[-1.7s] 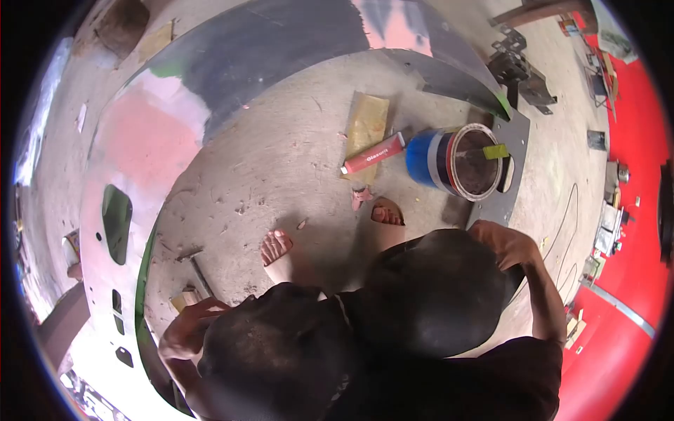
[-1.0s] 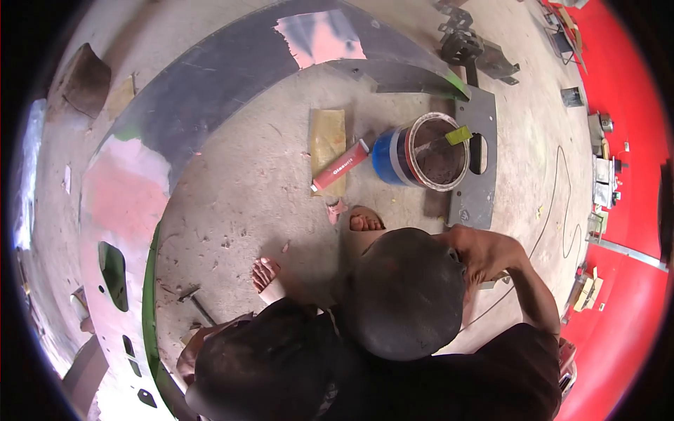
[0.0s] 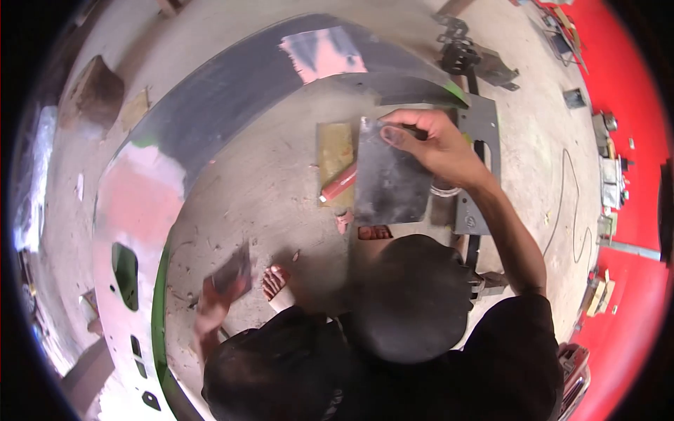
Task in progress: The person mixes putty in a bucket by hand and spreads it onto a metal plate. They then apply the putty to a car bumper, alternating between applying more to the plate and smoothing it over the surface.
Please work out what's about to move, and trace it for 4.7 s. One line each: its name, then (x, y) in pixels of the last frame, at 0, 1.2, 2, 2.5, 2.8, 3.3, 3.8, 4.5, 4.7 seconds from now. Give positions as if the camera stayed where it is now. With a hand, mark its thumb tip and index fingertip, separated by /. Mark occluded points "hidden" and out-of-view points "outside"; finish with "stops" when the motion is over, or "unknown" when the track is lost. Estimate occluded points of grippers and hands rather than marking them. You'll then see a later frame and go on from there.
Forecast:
dark metal mixing plate: (391, 177) (319, 182) (510, 163) (501, 152) (497, 142) stops
thin metal spreader: (232, 272) (268, 171) (509, 135) (501, 129) hidden hidden hidden hidden hidden
putty knife with yellow handle: (450, 147) (450, 147) (460, 145) hidden hidden hidden hidden (427, 150) (426, 154)
left hand: (238, 282)/(238, 266) (317, 201)/(333, 213) (472, 140)/(475, 134) (434, 144)/(434, 145) (432, 150)/(432, 149) (424, 161)/(420, 164) (428, 170)/(428, 170) (432, 149)/(432, 149) (429, 147)/(429, 148)
right hand: (385, 133)/(377, 135) (345, 162)/(325, 184) (524, 179)/(507, 171) (511, 164)/(488, 158) (500, 150)/(483, 165) stops

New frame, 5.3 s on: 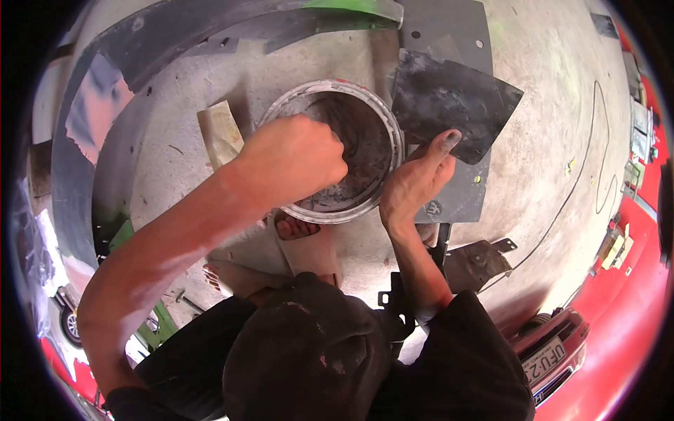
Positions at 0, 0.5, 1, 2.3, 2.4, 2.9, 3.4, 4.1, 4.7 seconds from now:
dark metal mixing plate: (454, 104) (457, 106) (460, 110) (143, 278) (137, 289) (143, 288) (146, 305) (189, 268) (436, 193)
thin metal spreader: (442, 48) (446, 48) hidden hidden (121, 318) (125, 319) (131, 335) (153, 292) hidden
putty knife with yellow handle: (326, 146) (321, 164) (226, 158) (131, 264) (129, 265) (124, 261) (111, 255) (54, 236) (222, 186)
left hand: (304, 165)/(305, 166) (291, 160)/(279, 151) (168, 187)/(155, 154) (104, 319)/(91, 308) (102, 321)/(92, 309) (102, 320)/(85, 296) (91, 304)/(69, 287) unknown
right hand: (460, 131)/(430, 163) (462, 135)/(429, 164) (467, 138)/(427, 167) (145, 280)/(202, 291) (136, 293)/(198, 301) (140, 286)/(206, 295) (148, 310)/(206, 311) (206, 272)/(239, 278) (512, 237)/(474, 196)

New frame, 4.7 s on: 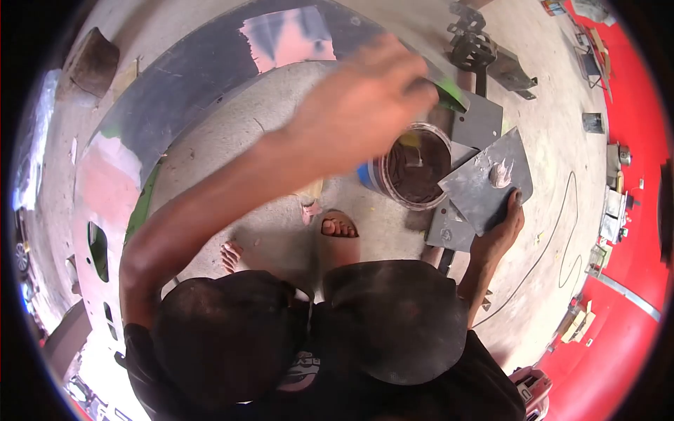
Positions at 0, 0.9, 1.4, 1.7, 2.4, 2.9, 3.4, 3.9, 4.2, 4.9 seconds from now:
dark metal mixing plate: (489, 182) (418, 143) (375, 133) (383, 136) (352, 146) (340, 152) (351, 146) (355, 146) (351, 148) (322, 167)
thin metal spreader: hidden hidden (327, 125) (334, 125) (302, 144) (292, 151) (302, 142) (305, 142) (302, 144) (271, 174)
red hardener tube: hidden (282, 158) (262, 180) (264, 174) (248, 174) (241, 178) (253, 170) (254, 161) (250, 171) (238, 147)
left hand: (403, 103)/(426, 93) (292, 156)/(295, 142) (255, 165)/(275, 171) (252, 162)/(273, 174) (237, 151)/(256, 162) (241, 160)/(254, 155) (261, 171)/(272, 172) (261, 169)/(269, 178) (256, 170)/(267, 172) (253, 162)/(256, 162)
right hand: (520, 194)/(501, 188) (464, 144)/(437, 158) (414, 134)/(393, 142) (418, 136)/(399, 145) (388, 144)/(370, 150) (375, 148)/(369, 174) (386, 143)/(372, 157) (391, 143)/(374, 154) (387, 144)/(370, 155) (351, 156)/(336, 183)

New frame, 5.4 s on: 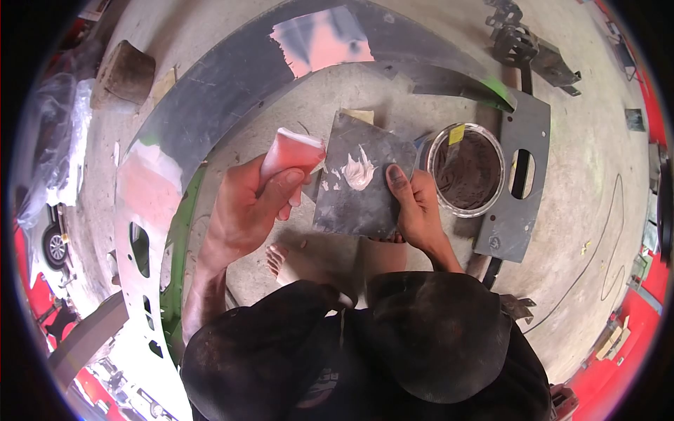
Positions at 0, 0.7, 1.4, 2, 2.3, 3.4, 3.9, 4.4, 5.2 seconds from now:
dark metal mixing plate: (363, 177) (359, 178) (359, 179) (360, 178) (360, 177) (354, 180) stops
red hardener tube: (289, 161) (292, 167) (293, 169) (302, 174) (306, 177) (304, 178) (301, 185) (296, 179) (294, 186)
left hand: (297, 170)/(303, 179) (300, 181)/(305, 174) (304, 180)/(318, 167) (312, 181)/(320, 171) (317, 179)/(325, 171) (314, 180)/(321, 174) (312, 188)/(318, 185) (305, 179)/(314, 177) (312, 186)/(319, 176)
right hand: (390, 166)/(388, 201) (385, 170)/(392, 204) (383, 169)/(390, 201) (383, 170)/(389, 203) (385, 168)/(386, 199) (376, 173)/(378, 196) (372, 182)/(373, 197) stops

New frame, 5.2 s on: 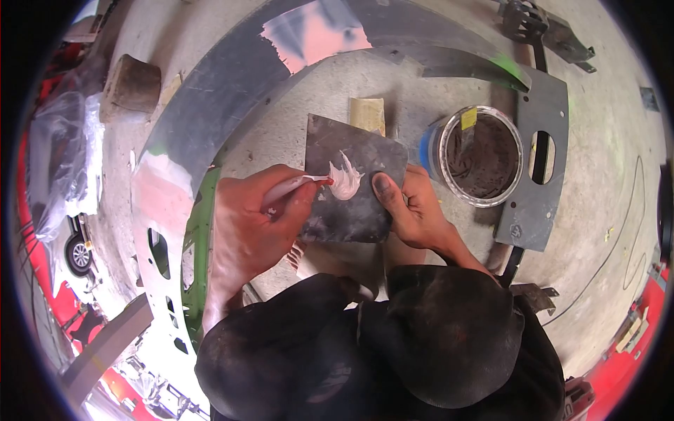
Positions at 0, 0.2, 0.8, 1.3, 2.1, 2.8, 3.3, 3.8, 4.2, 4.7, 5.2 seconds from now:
dark metal mixing plate: (353, 180) (354, 179) (358, 174) (354, 176) (355, 177) (359, 175) (355, 178) (369, 168) (511, 115) (408, 132) (354, 186)
thin metal spreader: hidden hidden hidden hidden hidden (306, 177) (308, 179) (311, 180) (462, 83) (347, 130) (308, 159)
red hardener tube: (292, 188) (288, 190) (291, 185) (293, 184) (293, 185) (276, 197) (294, 183) (267, 168) (329, 170) (348, 157) (348, 157)
left hand: (310, 187)/(317, 175) (307, 188)/(309, 186) (301, 198)/(309, 179) (309, 193)/(321, 179) (316, 186)/(321, 178) (298, 197)/(305, 190) (307, 189)/(297, 190) (276, 166)/(270, 166) (340, 148)/(337, 154) (329, 135)/(333, 125) (317, 156)/(356, 154)
right hand: (376, 181)/(373, 194) (375, 182)/(371, 194) (379, 176)/(378, 193) (378, 178)/(375, 191) (378, 180)/(368, 187) (379, 178)/(377, 193) (376, 184)/(377, 198) (392, 175)/(396, 186) (548, 127)/(527, 134) (448, 126)/(429, 141) (374, 181)/(367, 160)

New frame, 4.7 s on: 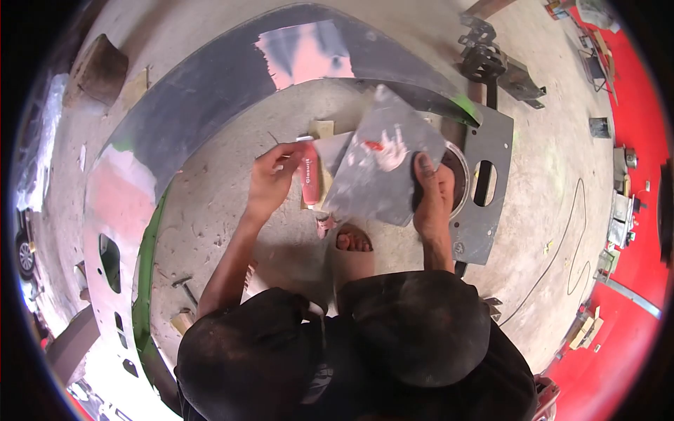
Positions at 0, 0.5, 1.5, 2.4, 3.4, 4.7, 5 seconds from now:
dark metal mixing plate: (385, 158) (331, 202) (368, 153) (347, 180) (335, 191) (342, 174) (333, 184)
thin metal spreader: (332, 151) (280, 175) (238, 216) (309, 185) (275, 219) (291, 192) (306, 194)
left hand: (300, 154)/(303, 144) (290, 173)/(325, 174) (222, 199)/(228, 175) (307, 196)/(312, 183) (274, 217)/(282, 203) (274, 217)/(307, 191) (271, 220)/(314, 194)
right hand: (421, 156)/(401, 167) (352, 199)/(343, 180) (396, 175)/(391, 188) (372, 166)/(361, 187) (357, 164)/(349, 186) (365, 148)/(352, 168) (351, 158)/(347, 181)

